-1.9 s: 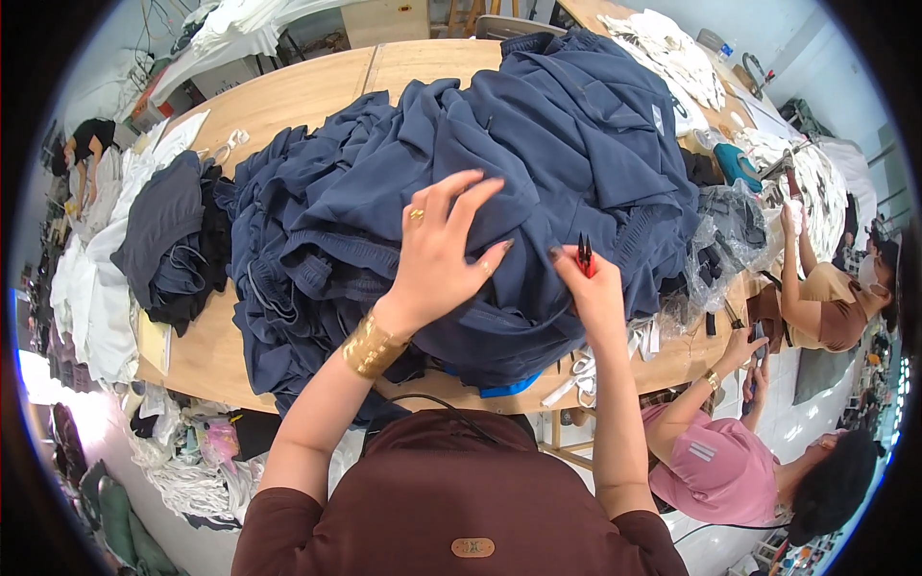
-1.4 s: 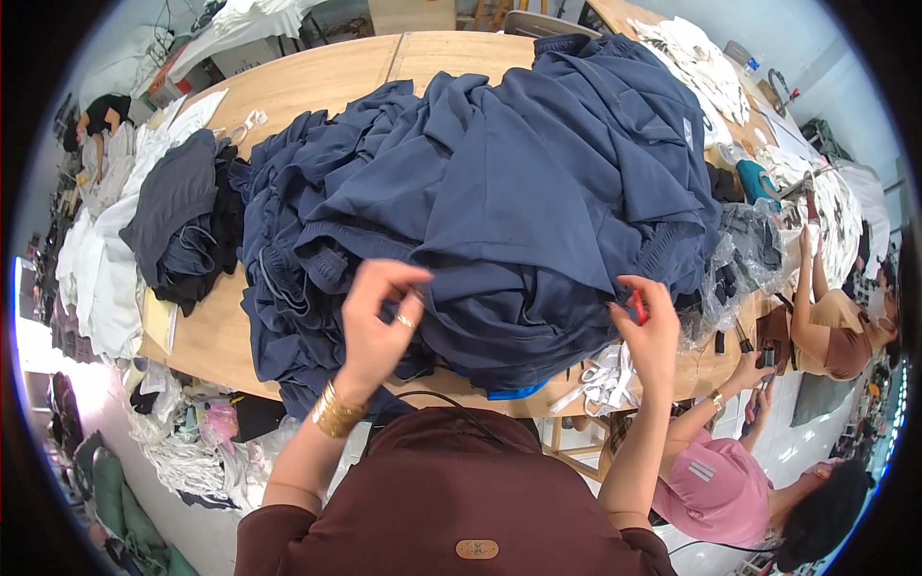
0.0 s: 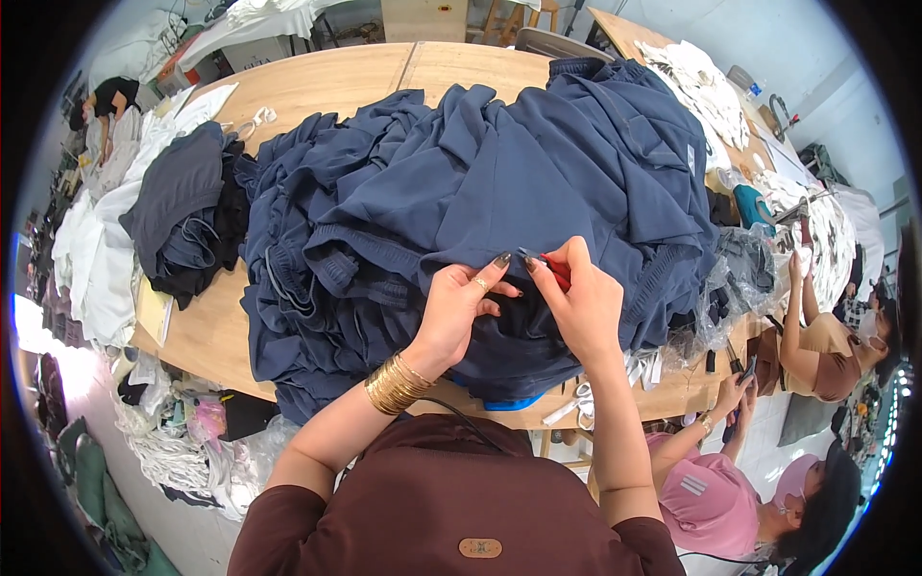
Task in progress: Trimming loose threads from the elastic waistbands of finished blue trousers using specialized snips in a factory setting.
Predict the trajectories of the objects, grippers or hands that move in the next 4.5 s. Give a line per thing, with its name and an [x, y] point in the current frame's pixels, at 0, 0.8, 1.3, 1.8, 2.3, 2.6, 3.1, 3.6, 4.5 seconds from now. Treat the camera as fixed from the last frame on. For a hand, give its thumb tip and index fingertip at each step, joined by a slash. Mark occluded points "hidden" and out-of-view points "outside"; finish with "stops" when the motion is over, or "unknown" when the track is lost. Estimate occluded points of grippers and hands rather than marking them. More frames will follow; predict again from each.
blue drawstring trousers: [493, 216] [484, 212] [485, 212] [485, 215] [486, 216] [485, 215] [485, 215] [482, 215] [454, 275]
left hand: [499, 262]/[512, 269] [484, 252]/[496, 256] [482, 255]/[493, 269] [482, 256]/[497, 271] [483, 257]/[498, 271] [483, 258]/[501, 269] [484, 255]/[503, 266] [482, 257]/[501, 268] [371, 411]/[365, 419]

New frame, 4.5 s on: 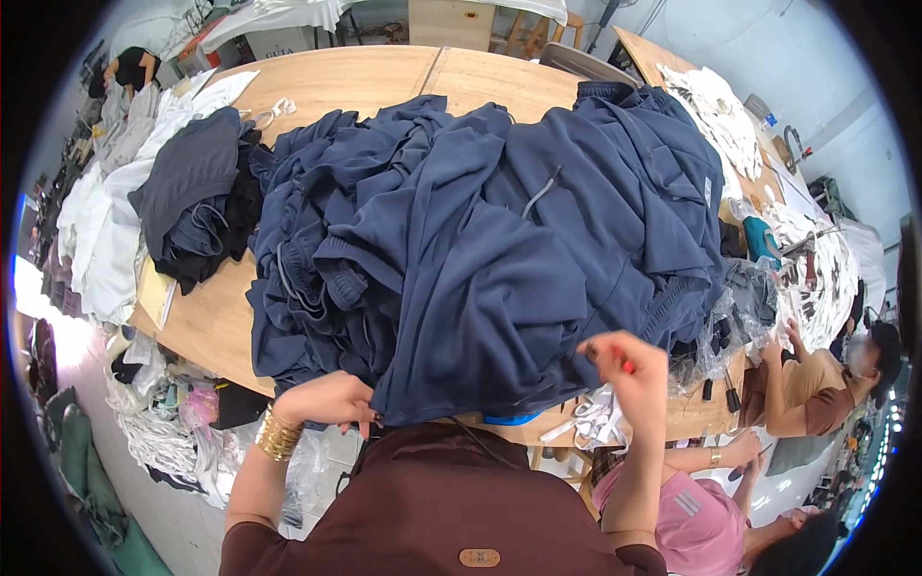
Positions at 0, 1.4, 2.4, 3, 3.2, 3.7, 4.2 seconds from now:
red thread snips: hidden [538, 379] [499, 306] [638, 291] [568, 334] [562, 391] [793, 228]
blue drawstring trousers: [468, 288] [467, 281] [446, 278] [464, 287] [450, 283] [471, 303] [556, 274]
left hand: [374, 415]/[367, 423] [484, 342]/[488, 316] [394, 246]/[387, 205] [420, 293]/[443, 300] [446, 318]/[458, 321] [399, 339]/[392, 347] [398, 293]/[400, 269]
right hand: [592, 351]/[588, 346] [514, 376]/[520, 362] [508, 310]/[503, 263] [618, 272]/[619, 270] [517, 337]/[532, 275] [537, 361]/[543, 363] [770, 206]/[774, 196]

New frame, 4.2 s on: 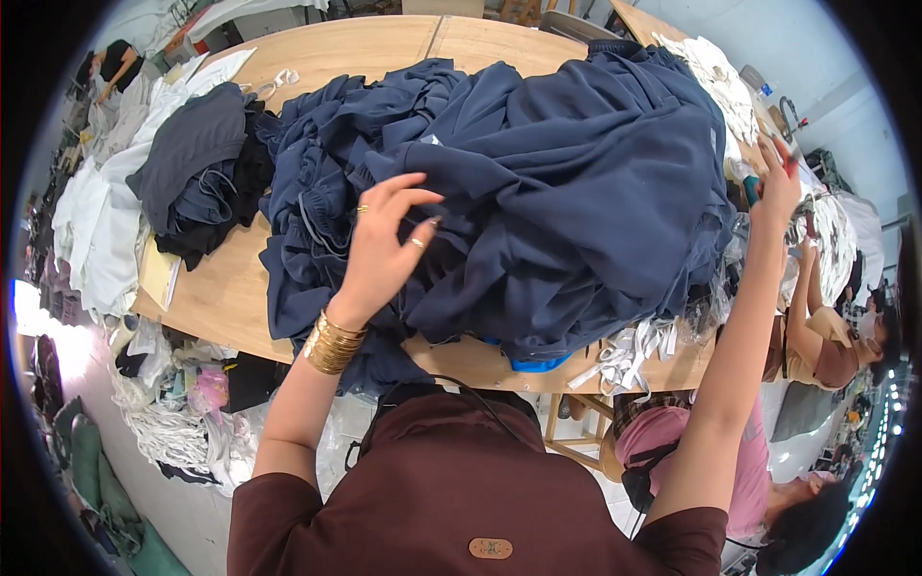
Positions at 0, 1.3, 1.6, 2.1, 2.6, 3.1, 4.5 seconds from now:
red thread snips: [788, 163] [584, 307] [575, 300] [752, 263] [754, 266] [667, 259] [579, 317]
blue drawstring trousers: [569, 216] [562, 199] [570, 175] [632, 154] stops
blue drawstring trousers: hidden [508, 326] [511, 296] [553, 265] [557, 266] [543, 272] [514, 313]
left hand: [430, 226]/[432, 200] [445, 297]/[483, 265] [389, 218]/[393, 198] [374, 180]/[402, 160] [408, 181]/[436, 178] [463, 226]/[472, 205] [532, 310]/[541, 299]
right hand: [765, 143]/[768, 135] [573, 302]/[584, 262] [574, 301]/[578, 263] [727, 262]/[725, 251] [733, 263]/[729, 253] [652, 245]/[666, 217] [562, 304]/[555, 280]

